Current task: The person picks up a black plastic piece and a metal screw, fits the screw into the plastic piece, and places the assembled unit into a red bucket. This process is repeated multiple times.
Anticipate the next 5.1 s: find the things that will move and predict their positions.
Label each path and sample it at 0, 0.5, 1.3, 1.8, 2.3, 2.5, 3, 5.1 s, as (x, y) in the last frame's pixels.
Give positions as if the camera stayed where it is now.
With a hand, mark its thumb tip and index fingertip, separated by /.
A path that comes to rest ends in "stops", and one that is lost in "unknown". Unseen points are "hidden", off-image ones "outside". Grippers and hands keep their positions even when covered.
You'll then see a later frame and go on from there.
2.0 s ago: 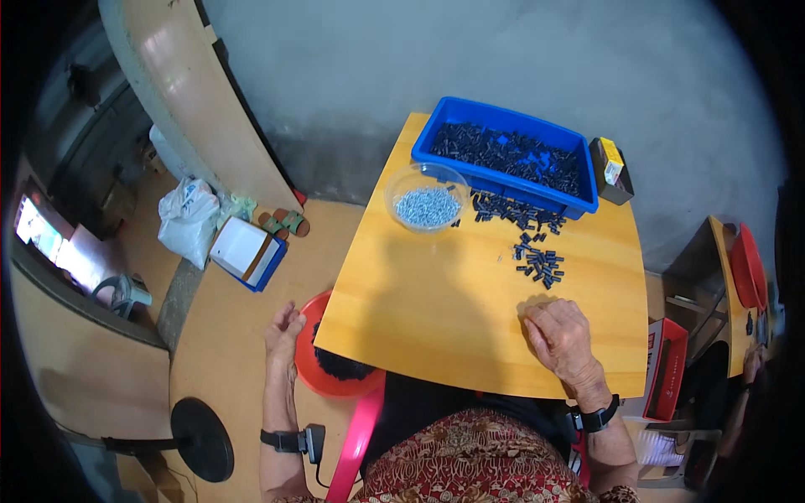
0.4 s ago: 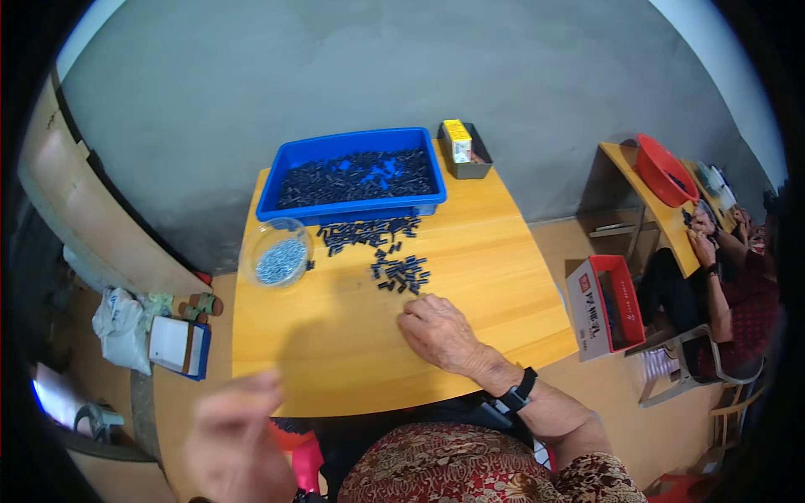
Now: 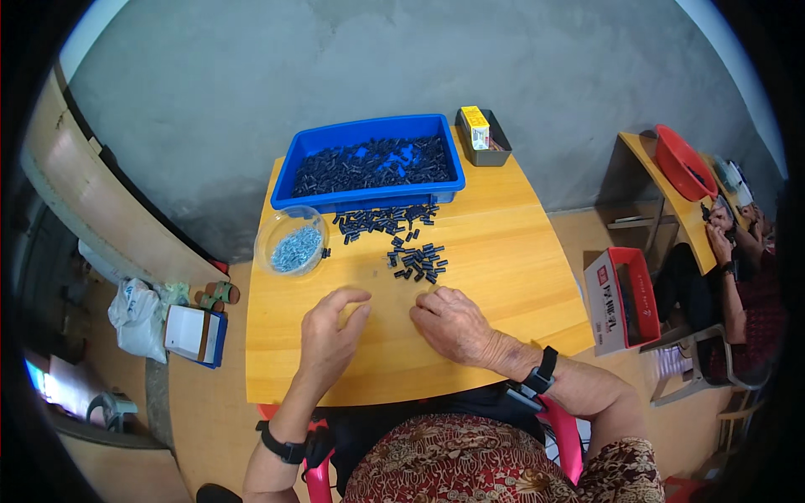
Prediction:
black plastic sleeve piece: (409, 236) (409, 236) (409, 236) (409, 236) (404, 238) (401, 238) (383, 300) (386, 316)
left hand: (362, 311)/(361, 303) (402, 302)/(385, 260) (362, 310)/(345, 273) (373, 321)/(367, 296) (393, 332)/(401, 322) (393, 330)/(402, 322) (377, 301)/(385, 298) (378, 309)/(389, 308)
right hand: (427, 327)/(421, 318) (428, 335)/(412, 320) (451, 253)/(447, 248) (433, 239)/(428, 235) (414, 243)/(411, 237) (410, 244)/(408, 238) (391, 307)/(375, 289) (397, 321)/(388, 304)

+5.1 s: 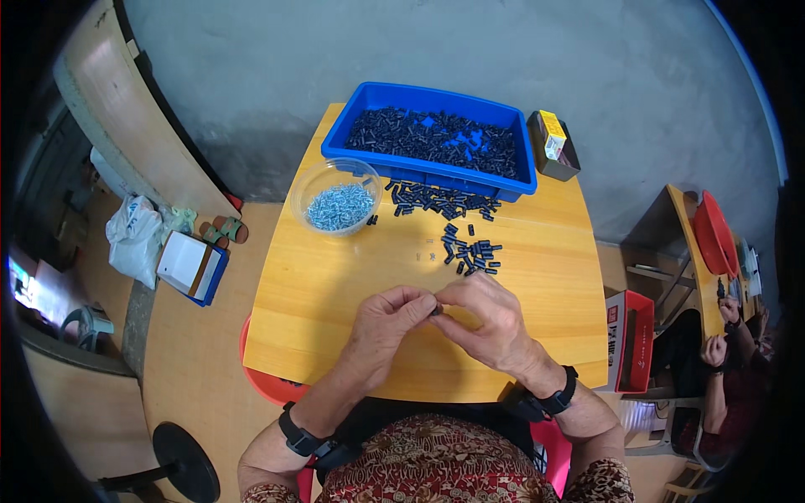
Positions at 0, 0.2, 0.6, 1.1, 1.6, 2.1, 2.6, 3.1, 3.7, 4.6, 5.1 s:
black plastic sleeve piece: (436, 309) (442, 309) (442, 311) (423, 304) (413, 299) (407, 294) (408, 292) (405, 290) (418, 299) stops
small metal screw: (429, 241) (429, 241) (429, 241) (429, 241) (429, 241) (429, 241) (422, 261) (413, 285) (419, 294) (420, 299) hidden
left hand: (428, 299)/(436, 299) (431, 302)/(440, 301) (434, 312)/(441, 308) (422, 314)/(424, 309) (410, 307)/(409, 303) (406, 302)/(407, 297) (406, 300)/(407, 296) (403, 298)/(408, 289) (419, 307)/(419, 299) stops
right hand: (444, 317)/(444, 297) (446, 318)/(447, 298) (448, 320)/(449, 304) (453, 302)/(452, 285) (482, 216)/(480, 212) (455, 224)/(455, 219) (438, 244)/(441, 240) (430, 292)/(425, 284) (429, 293)/(425, 287) (430, 313)/(428, 289) (427, 320)/(423, 297)

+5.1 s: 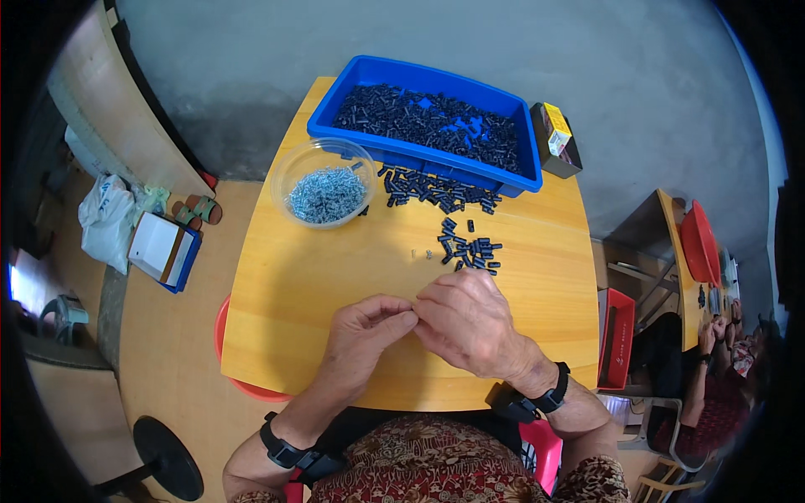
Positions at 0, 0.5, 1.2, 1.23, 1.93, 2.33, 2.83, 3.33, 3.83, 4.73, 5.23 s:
black plastic sleeve piece: (416, 307) (416, 307) (417, 307) (417, 307) (414, 306) (412, 305) (407, 303) (403, 302) (399, 300) (405, 292) (433, 307)
left hand: (411, 317)/(418, 309) (411, 314)/(418, 307) (408, 313)/(417, 307) (408, 312)/(416, 306) (404, 310)/(416, 310) (403, 309)/(415, 308) (404, 313)/(415, 311) (395, 310)/(405, 308) (395, 308)/(400, 301) (400, 298)/(406, 294) (431, 317)/(432, 303)
right hand: (425, 327)/(424, 305) (424, 324)/(426, 301) (423, 325)/(429, 301) (424, 324)/(430, 300) (417, 323)/(418, 304) (419, 319)/(419, 300) (414, 321)/(417, 301) (409, 318)/(413, 297) (469, 210)/(465, 205) (467, 248)/(469, 245) (446, 330)/(451, 319)

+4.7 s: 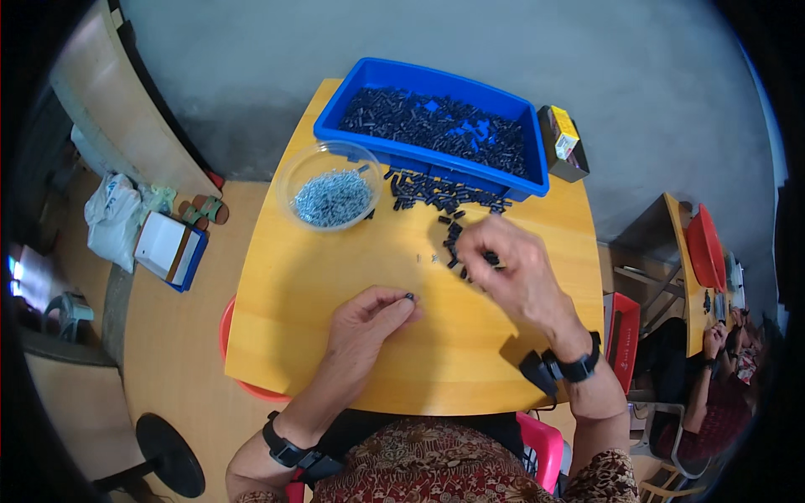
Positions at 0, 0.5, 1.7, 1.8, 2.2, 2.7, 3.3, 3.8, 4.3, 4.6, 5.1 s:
black plastic sleeve piece: (410, 297) (438, 312) (462, 322) (461, 322) (460, 323) (468, 332) (470, 336) (471, 340) (470, 337) stops
left hand: (405, 303)/(411, 298) (436, 322)/(436, 308) (457, 332)/(457, 321) (457, 334)/(458, 322) (460, 336)/(458, 320) (466, 343)/(467, 331) (464, 346)/(467, 333) (467, 349)/(472, 339) (465, 347)/(467, 338) stops
right hand: (473, 253)/(475, 250) (450, 336)/(455, 324) (475, 346)/(478, 336) (476, 345)/(479, 335) (476, 338)/(480, 334) (490, 334)/(496, 331) (487, 340)/(497, 338) (494, 334)/(499, 333) (488, 341)/(494, 336) stops

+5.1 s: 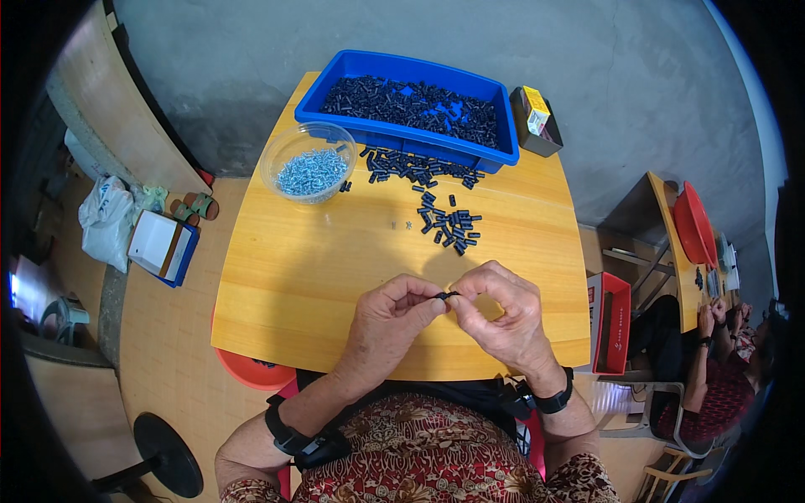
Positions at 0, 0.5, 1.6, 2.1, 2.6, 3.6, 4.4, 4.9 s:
left hand: (439, 306)/(440, 297) (439, 303)/(438, 296) (433, 297)/(436, 292) (429, 292)/(444, 293) (430, 299)/(443, 296) stops
right hand: (457, 299)/(464, 295) (457, 299)/(461, 294) (444, 305)/(448, 284) (445, 302)/(455, 281) (450, 303)/(457, 287) (445, 309)/(454, 283) (443, 309)/(454, 302) (439, 310)/(452, 301)

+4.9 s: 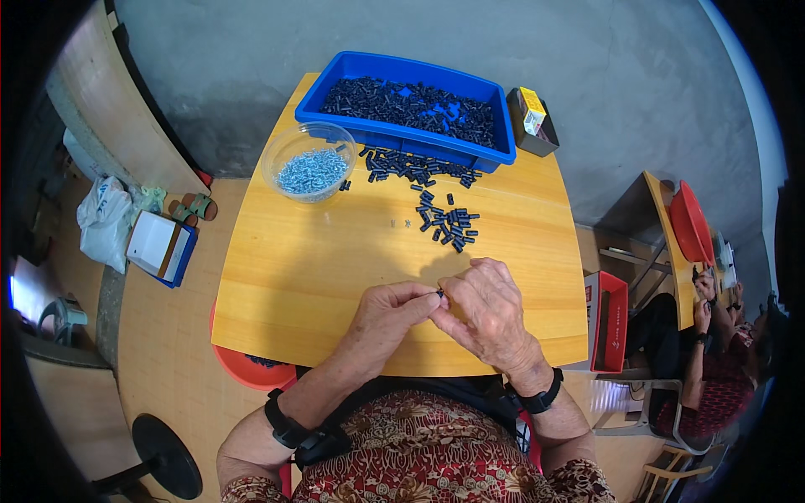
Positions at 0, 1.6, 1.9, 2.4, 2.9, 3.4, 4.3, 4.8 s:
black plastic sleeve piece: (439, 293) (438, 301) (440, 300) (438, 301) (328, 243) hidden hidden hidden
black plastic insert piece: hidden (442, 297) (444, 296) (442, 297) (330, 241) hidden hidden hidden
left hand: (435, 297)/(448, 300) (429, 288)/(443, 298) (429, 288)/(445, 299) (432, 291)/(445, 301) (328, 256)/(338, 251) (181, 308)/(184, 301) (351, 252)/(363, 248) (380, 255)/(389, 254)
right hand: (438, 306)/(451, 296) (438, 305)/(450, 294) (440, 305)/(451, 292) (440, 308)/(450, 295) (455, 287)/(460, 268) (461, 279)/(462, 271) (473, 202)/(471, 198) (453, 204)/(452, 193)

